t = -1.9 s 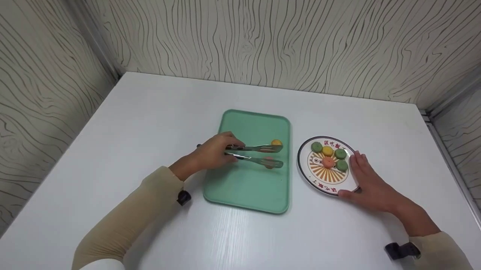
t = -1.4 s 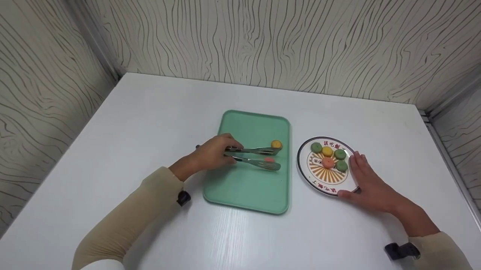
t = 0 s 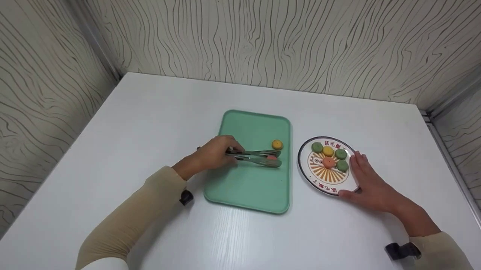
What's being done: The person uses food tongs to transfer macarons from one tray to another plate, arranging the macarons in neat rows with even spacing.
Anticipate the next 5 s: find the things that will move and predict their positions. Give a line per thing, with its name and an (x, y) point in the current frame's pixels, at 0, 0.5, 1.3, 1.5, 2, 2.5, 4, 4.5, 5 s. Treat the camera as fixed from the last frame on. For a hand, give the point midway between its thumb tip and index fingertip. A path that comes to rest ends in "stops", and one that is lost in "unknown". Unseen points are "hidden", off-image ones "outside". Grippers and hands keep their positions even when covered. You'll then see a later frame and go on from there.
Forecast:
metal food tongs: (243, 155) (243, 155) (243, 154) (245, 151) (250, 146) (261, 144) (286, 147) stops
pink macaron: (271, 159) (272, 158) (273, 157) (275, 156) (281, 151) (292, 148) (317, 153) (315, 156) (315, 158)
left hand: (246, 163) (246, 162) (247, 161) (248, 159) (255, 154) (265, 152) (289, 154) stops

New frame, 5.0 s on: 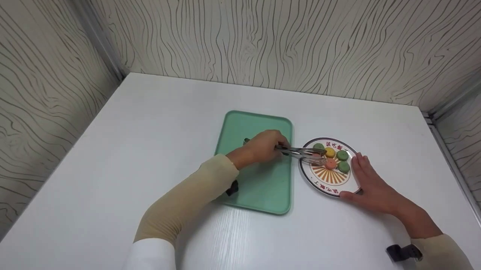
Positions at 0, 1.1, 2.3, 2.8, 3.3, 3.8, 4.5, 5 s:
metal food tongs: (288, 150) (289, 150) (288, 145) (283, 143) (274, 141) (264, 140) (253, 139) (251, 140)
left hand: (290, 157) (291, 157) (292, 152) (287, 151) (278, 149) (268, 147) (257, 147) (256, 147)

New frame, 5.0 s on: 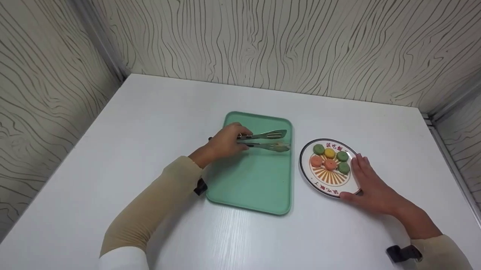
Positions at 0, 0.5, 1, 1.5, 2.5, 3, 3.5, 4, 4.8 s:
metal food tongs: (251, 140) (252, 142) (252, 143) (252, 142) (251, 141) (251, 139) (254, 140) (262, 141) (277, 148)
yellow macaron: (279, 146) (279, 146) (279, 146) (279, 144) (279, 142) (280, 141) (284, 142) (292, 145) (309, 155)
left hand: (256, 148) (256, 150) (257, 149) (257, 150) (256, 148) (257, 146) (259, 147) (266, 149) (281, 156)

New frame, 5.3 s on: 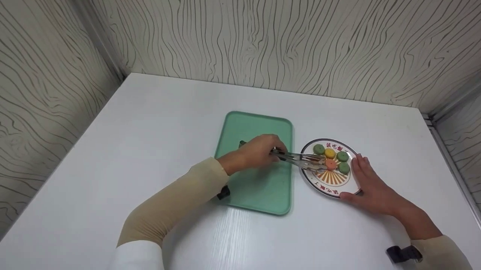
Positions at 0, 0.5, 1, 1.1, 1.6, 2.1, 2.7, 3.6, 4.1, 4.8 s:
metal food tongs: (285, 156) (287, 159) (289, 161) (289, 160) (288, 159) (284, 156) (279, 152) (257, 142) (244, 139) (221, 133)
left hand: (288, 163) (288, 166) (290, 167) (290, 167) (290, 166) (286, 163) (282, 159) (262, 149) (249, 147) (226, 143)

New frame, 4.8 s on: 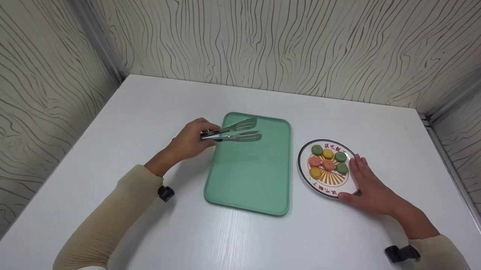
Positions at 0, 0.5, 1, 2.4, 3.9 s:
metal food tongs: (219, 134) (199, 132) (183, 129) (163, 131) (165, 141)
left hand: (225, 143) (205, 141) (188, 138) (169, 139) (174, 143)

